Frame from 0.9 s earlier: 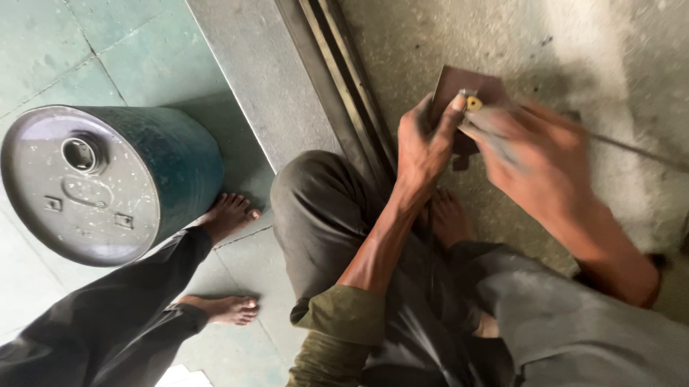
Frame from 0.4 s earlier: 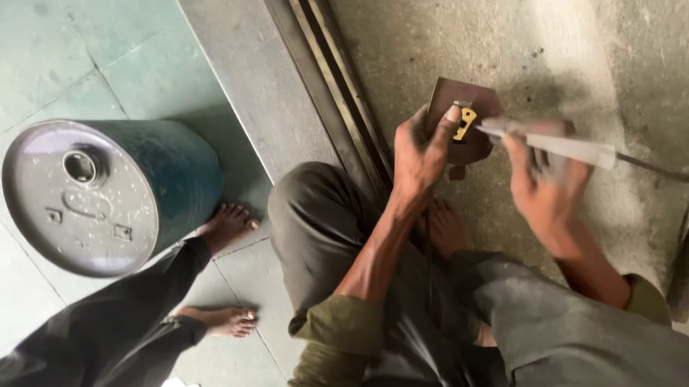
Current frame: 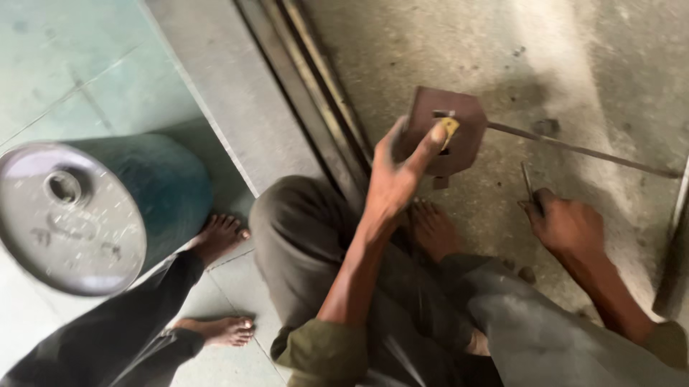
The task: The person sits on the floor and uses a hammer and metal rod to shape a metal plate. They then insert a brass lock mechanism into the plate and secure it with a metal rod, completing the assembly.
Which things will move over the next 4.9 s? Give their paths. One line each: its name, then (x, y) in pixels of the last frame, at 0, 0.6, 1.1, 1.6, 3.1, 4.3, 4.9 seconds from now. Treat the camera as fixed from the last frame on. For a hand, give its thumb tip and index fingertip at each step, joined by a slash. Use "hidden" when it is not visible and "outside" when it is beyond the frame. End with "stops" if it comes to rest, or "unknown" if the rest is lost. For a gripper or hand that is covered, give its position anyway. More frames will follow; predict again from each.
brown metal plate with long rods: (447, 131) (443, 133) (444, 132) (443, 133) (448, 129) (538, 192) (394, 127)
brass lock piece: (447, 131) (441, 135) (443, 137) (444, 139) (444, 135) (526, 169) (393, 126)
short thin metal rod: (530, 188) (499, 201) stops
left hand: (443, 130)/(420, 111) (444, 149)/(433, 131) (431, 132)/(430, 134) (430, 132)/(428, 127) (425, 128)/(420, 120) (350, 94)/(313, 146) (333, 115)/(380, 104)
right hand: (529, 205)/(543, 199) (505, 191)/(506, 184) (508, 189)/(508, 180) (483, 154)/(483, 146) (466, 144)/(470, 106) (596, 222)/(604, 193) (433, 133)/(438, 131)

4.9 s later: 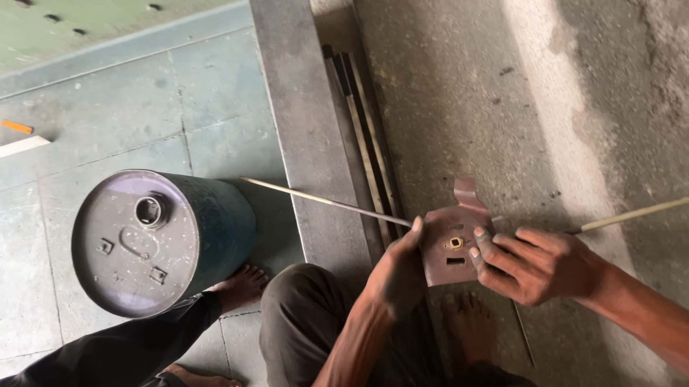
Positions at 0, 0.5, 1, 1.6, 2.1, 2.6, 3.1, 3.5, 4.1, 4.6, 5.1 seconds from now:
brown metal plate with long rods: (456, 244) (484, 253) (478, 244) (479, 245) (481, 239) (482, 239) (480, 241) (484, 237) (480, 236) (478, 242) (482, 237)
brass lock piece: (456, 243) (484, 253) (477, 245) (479, 245) (481, 240) (482, 240) (479, 243) (484, 239) (479, 238) (477, 244) (481, 238)
hammer with wooden handle: hidden hidden hidden hidden hidden hidden hidden hidden outside (581, 307) (538, 284)
left hand: (416, 223)/(449, 224) (465, 242)/(457, 238) (458, 234)/(444, 229) (463, 235)/(448, 232) (436, 215)/(434, 222) (477, 277)/(461, 213) (468, 282)/(456, 208) (470, 281)/(456, 206) stops
right hand: (486, 258)/(491, 258) (512, 262)/(512, 265) (522, 257)/(528, 241) (517, 247)/(526, 242) (522, 246)/(530, 240) (520, 242)/(526, 237) (516, 243)/(525, 237) (527, 244)/(533, 242) (441, 308)/(447, 297) (443, 314)/(444, 301) (553, 336)/(558, 297)

